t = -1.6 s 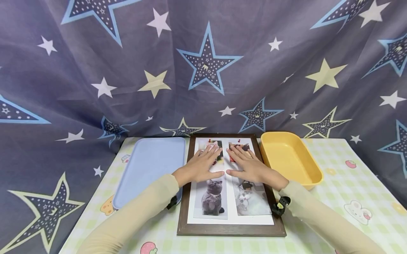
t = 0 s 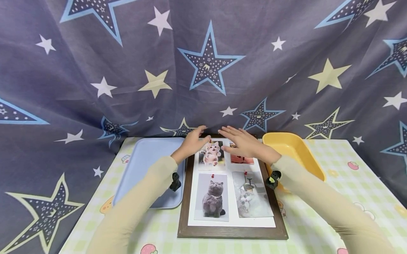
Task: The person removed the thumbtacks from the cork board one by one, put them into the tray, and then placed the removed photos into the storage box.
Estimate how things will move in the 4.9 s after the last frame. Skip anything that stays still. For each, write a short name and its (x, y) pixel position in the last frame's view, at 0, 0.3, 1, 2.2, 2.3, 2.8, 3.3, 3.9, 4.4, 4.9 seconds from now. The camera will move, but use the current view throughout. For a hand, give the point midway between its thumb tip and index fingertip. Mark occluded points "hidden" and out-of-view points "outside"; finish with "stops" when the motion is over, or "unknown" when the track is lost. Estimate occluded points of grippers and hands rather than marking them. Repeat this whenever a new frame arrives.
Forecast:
left hand: (203, 130) (200, 131) (204, 137) (205, 141) stops
right hand: (215, 139) (213, 141) (212, 148) (209, 156) stops

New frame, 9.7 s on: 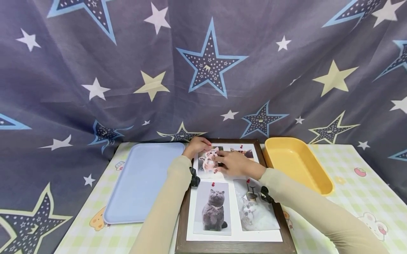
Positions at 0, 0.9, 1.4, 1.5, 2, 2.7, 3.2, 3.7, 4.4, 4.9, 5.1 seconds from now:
red thumbtack: (210, 145) (210, 144) (210, 145) (210, 145) (209, 144) (209, 144) (209, 143) (207, 141) (197, 138) (184, 139) (179, 141)
left hand: (206, 146) (207, 146) (207, 145) (206, 145) (206, 144) (205, 144) (205, 143) (203, 142) (192, 139) (180, 140) (174, 141)

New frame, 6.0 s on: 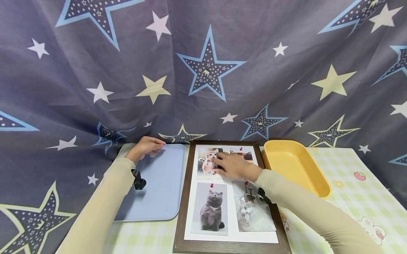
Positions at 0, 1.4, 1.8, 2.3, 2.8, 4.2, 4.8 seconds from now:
red thumbtack: (164, 145) (157, 152) stops
left hand: (160, 144) (155, 151) (154, 153) (154, 153) (155, 153) (160, 144) (187, 145)

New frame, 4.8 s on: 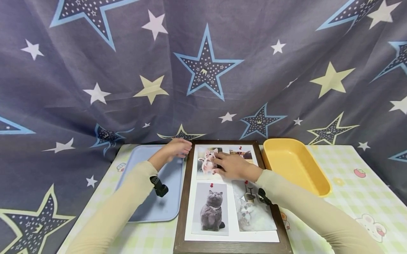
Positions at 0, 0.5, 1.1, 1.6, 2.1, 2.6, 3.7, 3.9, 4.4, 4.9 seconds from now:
left hand: (186, 145) (191, 148) (192, 147) (192, 149) (193, 150) (196, 154) (197, 157) stops
right hand: (207, 164) (207, 164) (209, 163) (208, 164) (208, 164) (207, 164) (207, 163) (207, 164) (214, 161) (260, 141)

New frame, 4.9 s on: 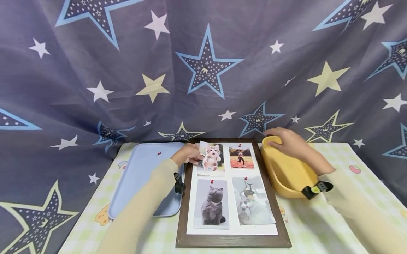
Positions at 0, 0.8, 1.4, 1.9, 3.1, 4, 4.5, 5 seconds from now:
pink-white kitten photo: (211, 158) (212, 158) (213, 159) (213, 159) (229, 152) (261, 148) (263, 146) (267, 147)
left hand: (197, 155) (197, 153) (195, 155) (197, 154) (214, 144) (243, 140) (244, 138) (249, 140)
right hand: (259, 138) (305, 151) (303, 156) stops

